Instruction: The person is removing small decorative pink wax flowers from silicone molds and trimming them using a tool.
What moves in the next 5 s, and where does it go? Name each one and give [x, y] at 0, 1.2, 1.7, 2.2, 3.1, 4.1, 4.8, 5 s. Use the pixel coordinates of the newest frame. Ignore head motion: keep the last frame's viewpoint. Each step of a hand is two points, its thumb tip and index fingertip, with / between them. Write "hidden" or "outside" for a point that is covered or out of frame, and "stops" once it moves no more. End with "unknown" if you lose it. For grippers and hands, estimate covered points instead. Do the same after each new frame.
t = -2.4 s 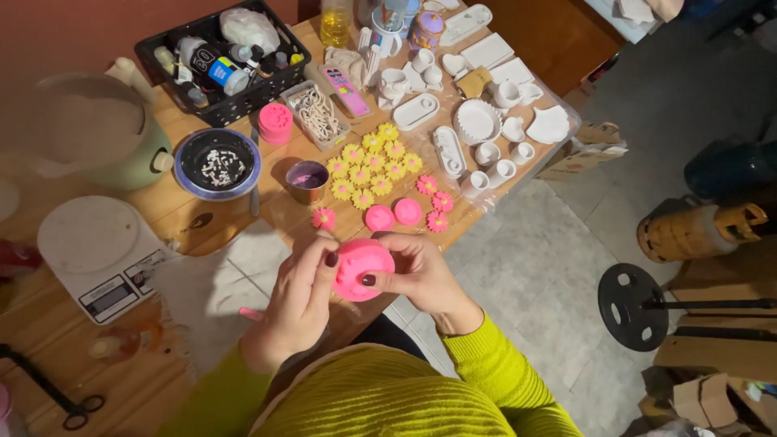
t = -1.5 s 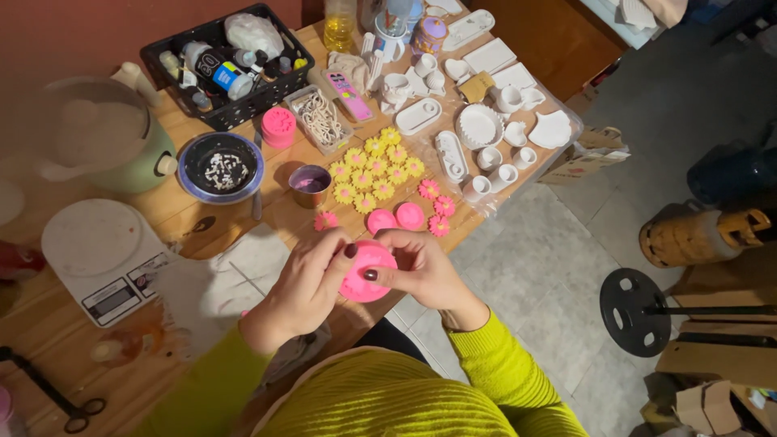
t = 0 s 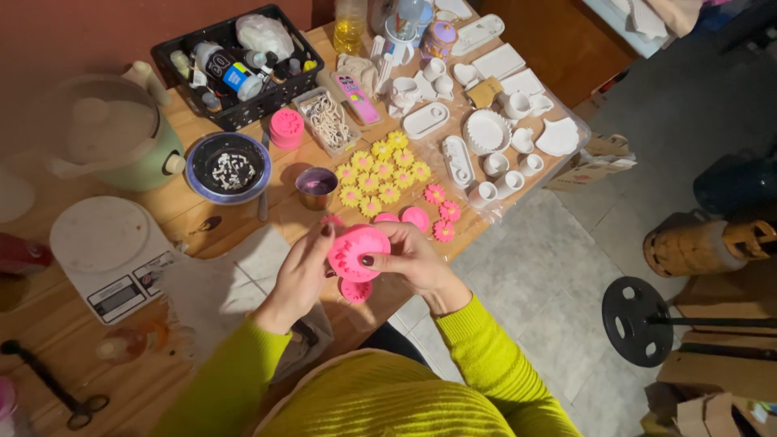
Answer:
pink silicone flower mold: [359, 252] [357, 244] [361, 234] [364, 240] [361, 223] [352, 227] [351, 232] [346, 234]
left hand: [324, 227]/[350, 224] [322, 227]/[346, 220] [347, 235]/[342, 231] [326, 230]/[346, 217] [333, 236]/[330, 213] [344, 234]/[327, 216] [336, 244]/[333, 218] [338, 226]/[325, 208]
right hand: [367, 263]/[353, 242] [366, 254]/[351, 236] [368, 249]/[365, 226] [375, 251]/[361, 229] [380, 240]/[371, 217] [350, 251]/[375, 213] [351, 253]/[368, 216] [349, 258]/[360, 218]

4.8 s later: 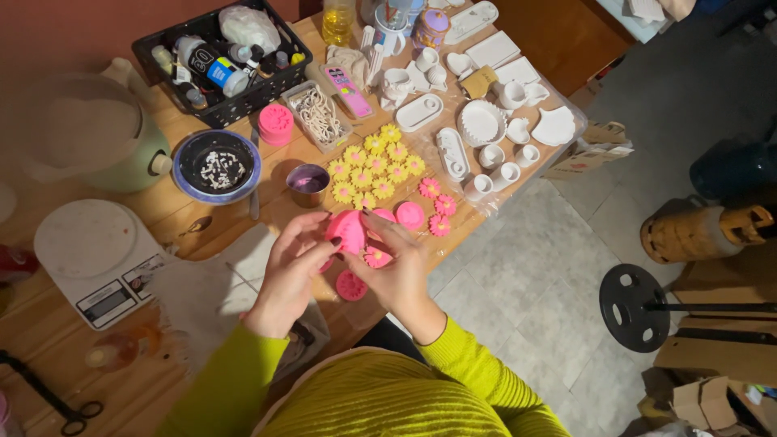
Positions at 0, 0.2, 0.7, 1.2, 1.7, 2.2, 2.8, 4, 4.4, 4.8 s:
pink silicone flower mold: [346, 232] [342, 234] [340, 228] [343, 234] [343, 241] [343, 233] [349, 239] [302, 250] [329, 262] [349, 283]
pink wax flower: hidden hidden hidden hidden hidden hidden hidden [430, 245] [414, 254] [411, 251]
left hand: [332, 245]/[328, 218] [333, 227]/[320, 208] [335, 232]/[312, 210] [328, 226]/[323, 212] [321, 226]/[322, 222] [329, 240]/[316, 227] [331, 238]/[325, 221] [285, 248]/[281, 242] [317, 252]/[314, 247] [339, 275]/[336, 268]
right hand: [347, 254]/[364, 216] [345, 259]/[355, 218] [341, 251]/[361, 217] [339, 254]/[358, 214] [339, 258]/[359, 224] [343, 256]/[352, 219] [341, 257]/[358, 218] [442, 233]/[435, 243] [423, 240]/[424, 241] [417, 243]/[420, 235]

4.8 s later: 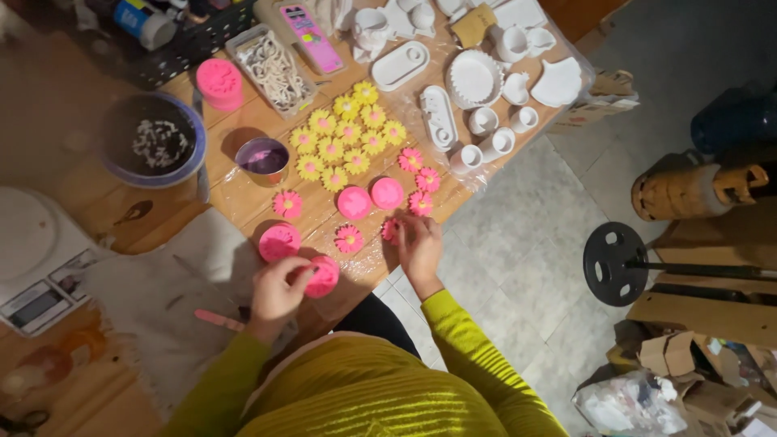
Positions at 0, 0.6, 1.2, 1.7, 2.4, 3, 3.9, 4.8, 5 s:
pink silicone flower mold: [319, 274] [329, 244] [225, 99] [235, 100] [235, 100] [231, 107] [222, 121] [206, 166] [207, 164]
pink silicone flower mold: [322, 283] [327, 251] [221, 104] stops
pink silicone flower mold: [279, 243] [277, 236] [268, 230] [283, 234] [215, 111] [247, 105] [261, 251] stops
left hand: [307, 266]/[305, 259] [269, 233]/[265, 221] [284, 241]/[270, 214] [279, 246]/[277, 212] [228, 126]/[207, 76] [243, 118]/[258, 88] [224, 210]/[221, 195] [205, 177]/[192, 164] [207, 170]/[200, 162]
right hand: [397, 226]/[400, 217] [333, 269]/[332, 227] [224, 124]/[244, 78] [263, 182]/[261, 126] [272, 200]/[267, 153] [342, 228]/[336, 200] [247, 133]/[251, 119] [244, 191]/[251, 176] [238, 180]/[242, 165]

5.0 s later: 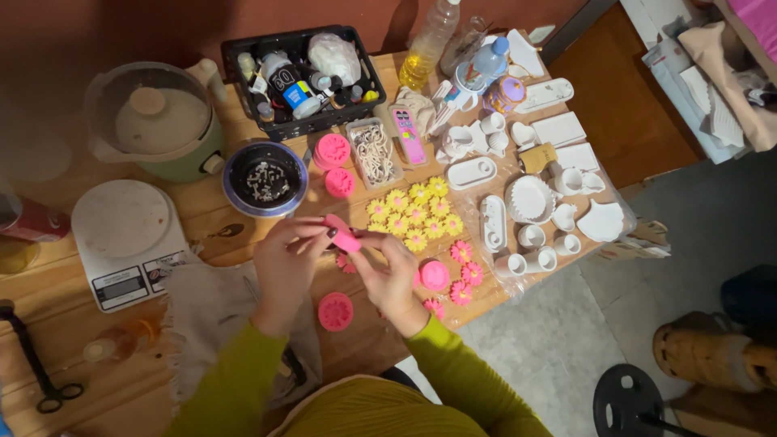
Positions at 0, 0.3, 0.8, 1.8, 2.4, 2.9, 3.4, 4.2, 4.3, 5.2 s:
pink silicone flower mold: [342, 234] [342, 227] [361, 198] [343, 177] hidden hidden hidden hidden hidden hidden
pink silicone flower mold: [335, 311] [335, 311] [335, 311] [332, 307] [335, 177] [347, 185] stops
pink silicone flower mold: [401, 274] [401, 274] [401, 274] [401, 274] [401, 274] [402, 274] [421, 291] [385, 347] [383, 353] [392, 352]
left hand: [328, 234]/[325, 227] [325, 220]/[320, 218] [323, 237]/[319, 235] [308, 235]/[304, 228] [322, 236]/[322, 220] [323, 227]/[329, 216] [327, 236]/[341, 219] [367, 350]/[368, 338] [363, 355]/[367, 345] [382, 353]/[382, 332]
right hand: [349, 249]/[359, 239] [344, 234]/[353, 229] [377, 204]/[378, 203] [336, 326]/[329, 289] [338, 195]/[345, 151] [395, 287]/[411, 255] [404, 309]/[433, 277] [387, 357]/[385, 338] [387, 363]/[381, 341] [399, 359]/[400, 341]

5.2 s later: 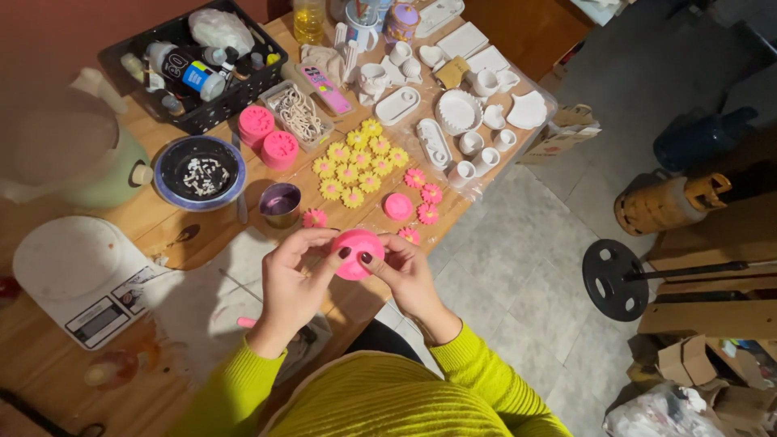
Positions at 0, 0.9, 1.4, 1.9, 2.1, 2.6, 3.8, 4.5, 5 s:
left hand: [344, 252]/[338, 236] [344, 253]/[328, 224] [329, 250]/[324, 237] [327, 248]/[318, 236] [329, 252]/[317, 242] [339, 251]/[321, 241] [330, 250]/[320, 235] [328, 243]/[319, 227] [331, 243]/[316, 232]
right hand: [367, 259]/[364, 246] [361, 271]/[358, 253] [366, 273]/[355, 253] [376, 246]/[355, 240] [376, 243]/[356, 240] [375, 244]/[361, 242] [371, 244]/[366, 233] [364, 263]/[354, 233] [359, 252]/[358, 230]

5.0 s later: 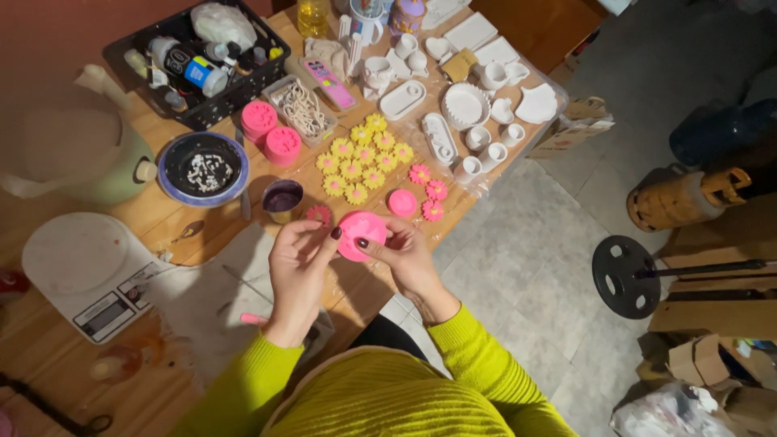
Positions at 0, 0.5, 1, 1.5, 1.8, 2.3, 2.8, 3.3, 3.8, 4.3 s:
pink silicone flower mold: [362, 237] [360, 241] [364, 235] [362, 252] [355, 228] [362, 246] [356, 227] [354, 260] [351, 236] [342, 232]
left hand: [334, 236]/[319, 224] [337, 228]/[329, 208] [336, 235]/[323, 213] [340, 234]/[338, 216] [331, 225]/[325, 213] [341, 232]/[333, 208] [327, 229]/[317, 212] [340, 230]/[337, 219] [320, 221]/[318, 212] [329, 228]/[313, 219]
right hand: [362, 245]/[361, 223] [365, 249]/[360, 217] [369, 241]/[369, 221] [372, 258]/[361, 228] [368, 232]/[362, 214] [373, 255]/[365, 232] [376, 237]/[368, 222] [375, 265]/[365, 248] [380, 235]/[368, 227] [341, 255]/[357, 222]

